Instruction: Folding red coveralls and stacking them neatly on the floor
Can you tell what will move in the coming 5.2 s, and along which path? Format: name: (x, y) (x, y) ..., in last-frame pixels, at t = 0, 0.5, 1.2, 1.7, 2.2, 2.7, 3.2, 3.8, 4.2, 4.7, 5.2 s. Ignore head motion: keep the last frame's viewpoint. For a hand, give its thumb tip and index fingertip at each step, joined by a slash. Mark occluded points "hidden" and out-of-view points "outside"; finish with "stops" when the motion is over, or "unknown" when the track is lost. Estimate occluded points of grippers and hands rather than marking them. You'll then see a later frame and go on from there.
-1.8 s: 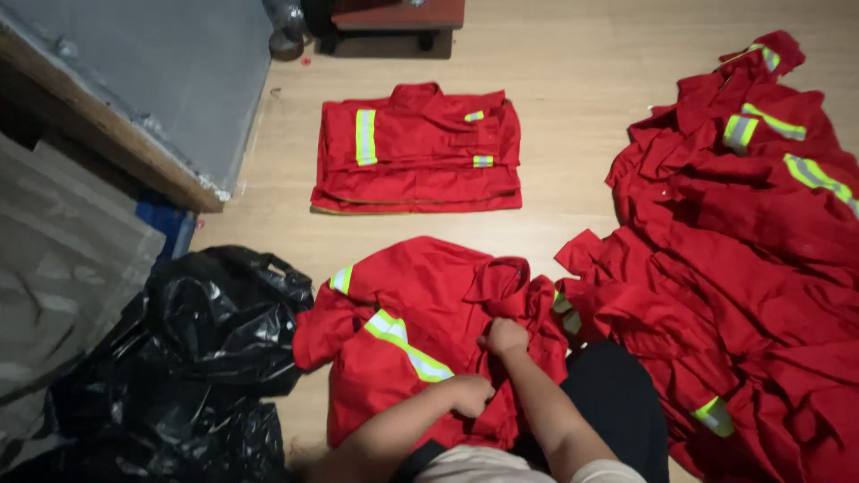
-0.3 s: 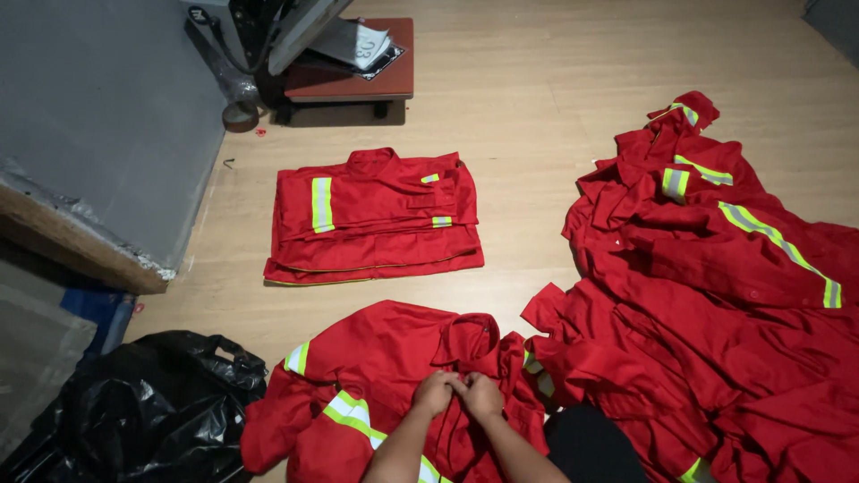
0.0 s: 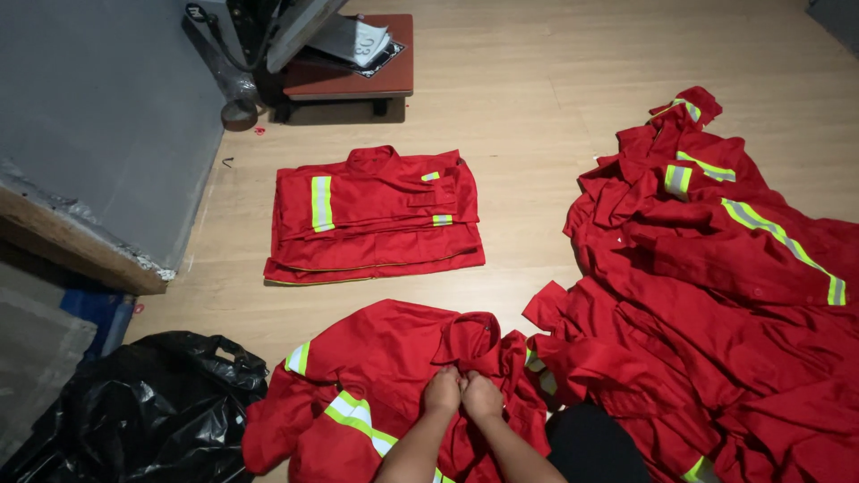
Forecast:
red coverall with reflective stripes: (400, 396) (405, 399) (411, 413) (411, 420) (411, 417) (411, 420) (411, 416) (411, 420) stops
left hand: (456, 378)/(456, 382) (454, 379)/(453, 386) (458, 404)/(459, 405) (458, 405)/(456, 402) (451, 399)/(451, 395) (453, 401)/(453, 396) (456, 402)/(457, 398) (448, 396)/(448, 392) (449, 394)/(446, 390) (450, 397)/(449, 398) (445, 397)/(442, 389)
right hand: (461, 377)/(467, 385) (459, 380)/(462, 384) (464, 409)/(469, 410) (458, 407)/(464, 406) (462, 397)/(461, 386) (461, 404)/(459, 388) (461, 403)/(464, 393) (453, 408)/(458, 403) (451, 412)/(457, 415) (455, 400)/(455, 404) (450, 395)/(450, 397)

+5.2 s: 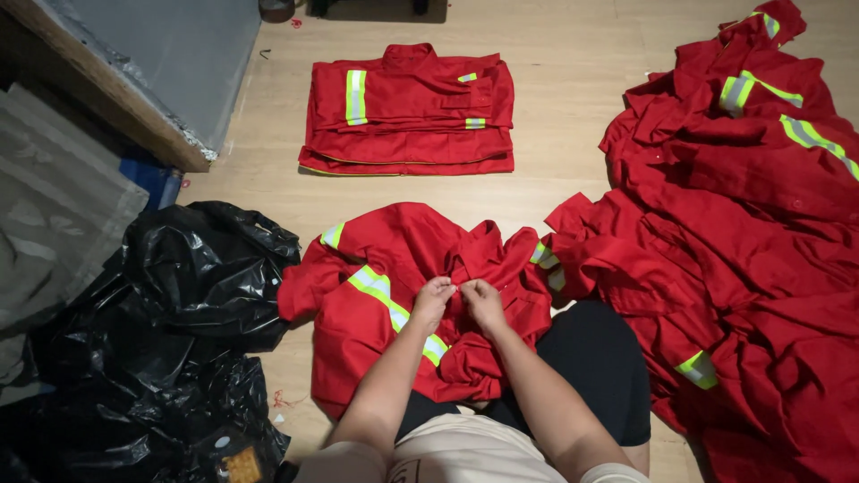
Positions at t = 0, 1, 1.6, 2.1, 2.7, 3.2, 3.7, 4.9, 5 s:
left hand: (457, 287)/(455, 280) (480, 324)/(488, 317) (460, 301)/(460, 307) (463, 295)/(459, 301) (465, 292)/(463, 296) (466, 291)/(465, 293) (468, 285)/(464, 290) (462, 282)/(463, 292) (461, 283)/(464, 290)
right hand: (462, 283)/(462, 286) (474, 283)/(494, 279) (468, 311)/(470, 310) (465, 301)/(467, 303) (468, 295)/(470, 295) (471, 292)/(470, 292) (466, 294)/(468, 297) (462, 294)/(467, 294) (462, 291)/(462, 289)

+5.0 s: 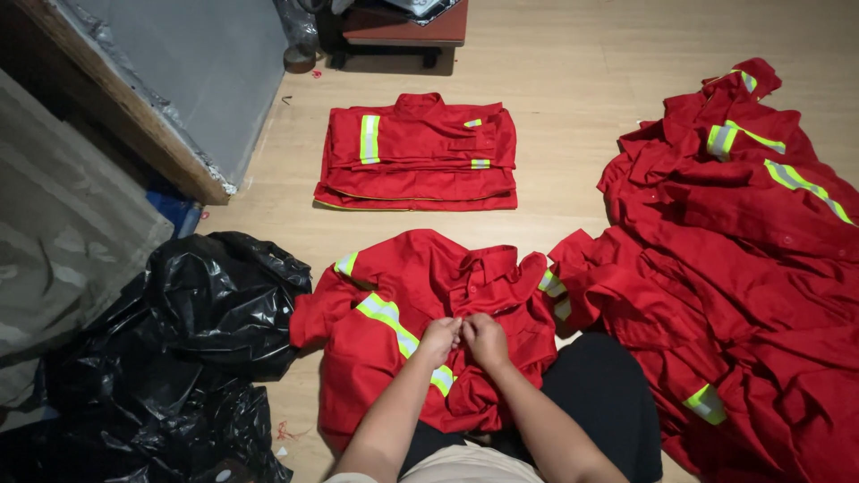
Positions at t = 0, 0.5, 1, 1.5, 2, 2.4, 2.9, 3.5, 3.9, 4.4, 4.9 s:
left hand: (462, 316)/(465, 324) (466, 318)/(467, 323) (467, 319)/(468, 327) (466, 320)/(465, 327) (465, 325)/(464, 329) (470, 326)/(468, 330) (475, 328)/(468, 320) (482, 363)/(463, 356) (468, 367)/(469, 341) (460, 310)/(460, 316) (449, 319)/(446, 323)
right hand: (463, 324)/(463, 322) (475, 323)/(470, 322) (469, 317)/(466, 327) (467, 317)/(463, 325) (468, 326)/(466, 322) (474, 323)/(472, 322) (469, 327)/(475, 325) (495, 263)/(498, 262) (496, 261)/(498, 263) (468, 317)/(472, 316) (465, 329)/(469, 332)

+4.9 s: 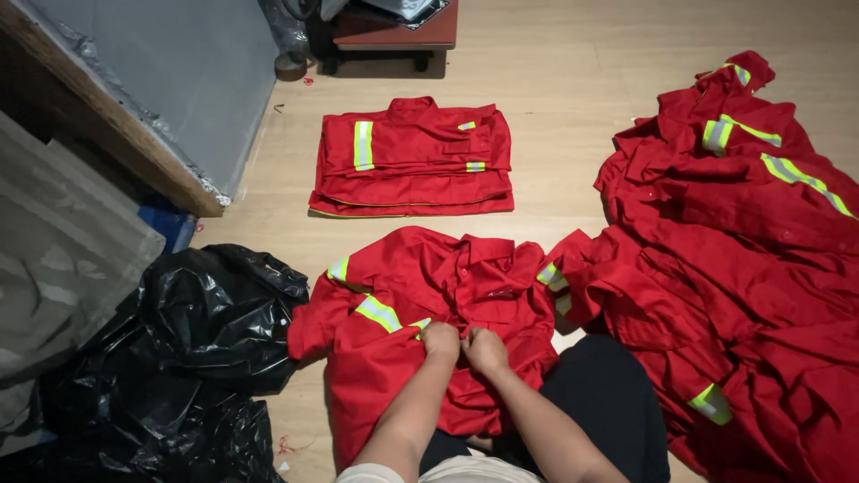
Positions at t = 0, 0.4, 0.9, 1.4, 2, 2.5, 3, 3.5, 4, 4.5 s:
left hand: (446, 330)/(444, 334) (440, 329)/(443, 335) (456, 335)/(459, 329) (460, 335)/(454, 327) (461, 341)/(459, 338) (462, 340)/(459, 341) (464, 342)/(459, 340) (459, 341)/(459, 338) (457, 341)/(458, 341) (451, 337)/(445, 327)

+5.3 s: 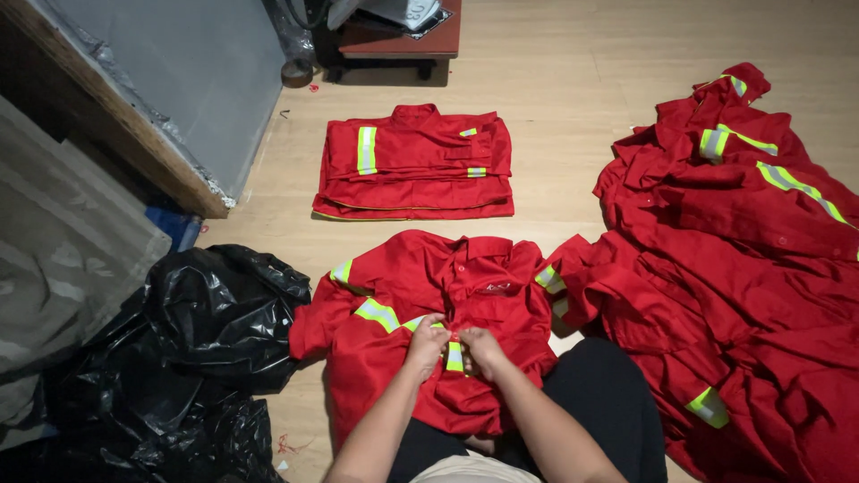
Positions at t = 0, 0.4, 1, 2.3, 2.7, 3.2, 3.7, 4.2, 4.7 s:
left hand: (453, 332)/(444, 314) (456, 332)/(449, 315) (455, 335)/(452, 314) (477, 342)/(465, 333) (460, 331)/(457, 327) (453, 336)/(452, 318) (462, 346)/(453, 324) (447, 339)/(454, 326) (451, 342)/(464, 341)
right hand: (460, 332)/(460, 342) (462, 329)/(464, 339) (455, 332)/(461, 340) (493, 279)/(493, 275) (491, 283)/(491, 278) (480, 289)/(481, 281) (453, 392)/(463, 371) (460, 443)/(482, 420) (458, 357)/(465, 358)

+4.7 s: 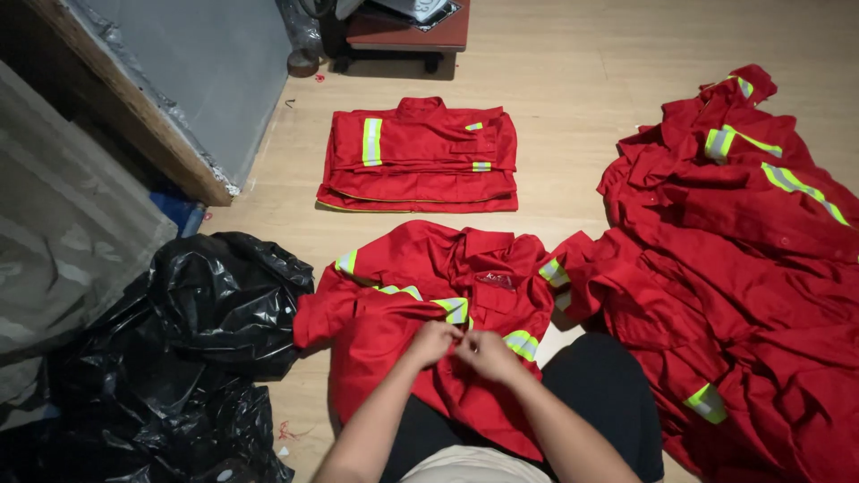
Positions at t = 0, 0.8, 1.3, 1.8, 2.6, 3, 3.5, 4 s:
left hand: (449, 335)/(462, 335) (443, 334)/(440, 337) (436, 343)/(430, 339) (440, 366)/(429, 365) (447, 360)/(442, 344) (441, 368)/(438, 360) (454, 367)/(441, 353) (447, 356)/(441, 347)
right hand: (457, 350)/(463, 352) (458, 344)/(469, 343) (453, 342)/(467, 347) (457, 331)/(468, 325) (459, 363)/(464, 374) (441, 368)/(455, 366) (461, 356)/(461, 356) (456, 366)/(466, 368)

